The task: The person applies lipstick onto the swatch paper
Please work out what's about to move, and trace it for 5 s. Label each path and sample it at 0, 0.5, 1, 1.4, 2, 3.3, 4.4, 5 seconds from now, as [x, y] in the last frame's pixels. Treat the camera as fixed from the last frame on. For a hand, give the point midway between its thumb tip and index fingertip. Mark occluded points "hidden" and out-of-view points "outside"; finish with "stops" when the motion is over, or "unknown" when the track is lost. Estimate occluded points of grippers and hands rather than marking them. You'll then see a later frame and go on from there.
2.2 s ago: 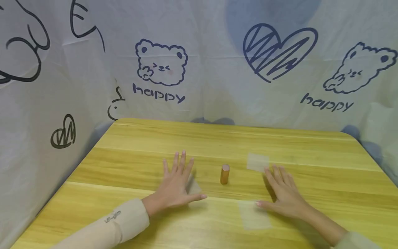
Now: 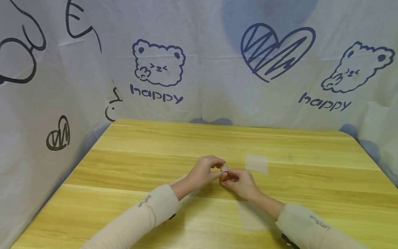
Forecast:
gold lipstick tube with red tip: [223, 181] [224, 181] [225, 181] [228, 182] [232, 183] [231, 187] [232, 181] [230, 172]
gold lipstick cap: [225, 172] [224, 171] [224, 172] [222, 174] [221, 181] [219, 186] [213, 177] [210, 165]
left hand: [223, 166] [224, 168] [223, 166] [219, 169] [217, 179] [221, 187] [215, 176] [210, 165]
right hand: [219, 176] [219, 177] [221, 176] [224, 178] [227, 183] [227, 187] [232, 182] [230, 174]

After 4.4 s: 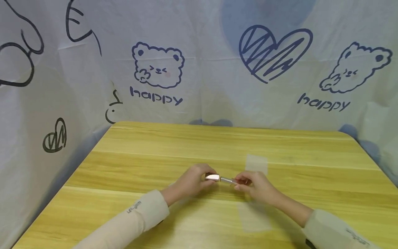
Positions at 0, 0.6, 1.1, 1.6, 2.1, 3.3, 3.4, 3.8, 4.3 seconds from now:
gold lipstick tube with red tip: [231, 181] [230, 173] [231, 172] [230, 177] [230, 177] [228, 177] [228, 177] [228, 178] [225, 181]
gold lipstick cap: [213, 178] [209, 166] [209, 164] [206, 163] stops
left hand: [214, 177] [209, 166] [208, 164] [207, 164] [206, 162] [202, 152] [202, 152] [205, 162] [215, 174]
right hand: [232, 183] [230, 174] [231, 175] [230, 181] [231, 181] [228, 181] [227, 181] [227, 183] [224, 185]

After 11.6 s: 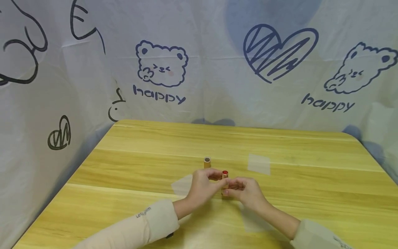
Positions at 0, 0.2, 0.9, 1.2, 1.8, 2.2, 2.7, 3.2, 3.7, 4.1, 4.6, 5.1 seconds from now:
gold lipstick tube with red tip: [225, 184] [225, 184] [226, 183] [226, 183] [226, 184] [225, 182] [226, 183] [225, 184] [223, 175] [218, 175] [206, 170] [198, 176]
left hand: [225, 175] [225, 175] [225, 174] [225, 175] [225, 176] [225, 175] [225, 177] [225, 178] [206, 176] [187, 178] [178, 185] [178, 186]
right hand: [221, 186] [222, 185] [221, 185] [222, 186] [223, 186] [222, 185] [222, 186] [222, 188] [221, 180] [216, 180] [208, 175] [199, 176]

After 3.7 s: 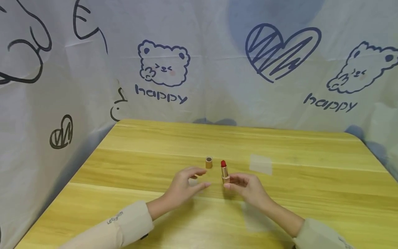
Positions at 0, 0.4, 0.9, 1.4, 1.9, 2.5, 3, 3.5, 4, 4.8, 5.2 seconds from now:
gold lipstick tube with red tip: [225, 175] [220, 174] [207, 169] [200, 176] [195, 177] [190, 180] stops
left hand: [208, 175] [188, 177] [179, 185] [179, 186] unknown
right hand: [222, 180] [218, 179] [209, 174] [201, 176] [195, 178] [189, 177] [188, 176] stops

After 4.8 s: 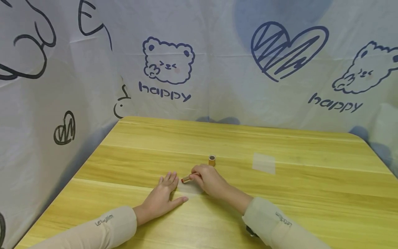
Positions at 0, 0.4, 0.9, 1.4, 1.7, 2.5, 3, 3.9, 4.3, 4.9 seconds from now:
gold lipstick tube with red tip: [190, 178] [191, 178] [191, 178] [191, 179] [192, 178] [194, 179] [196, 180] [198, 181] stops
right hand: [189, 174] [190, 174] [190, 174] [191, 175] [192, 174] [194, 176] [195, 176] [198, 177] [199, 178] [201, 179]

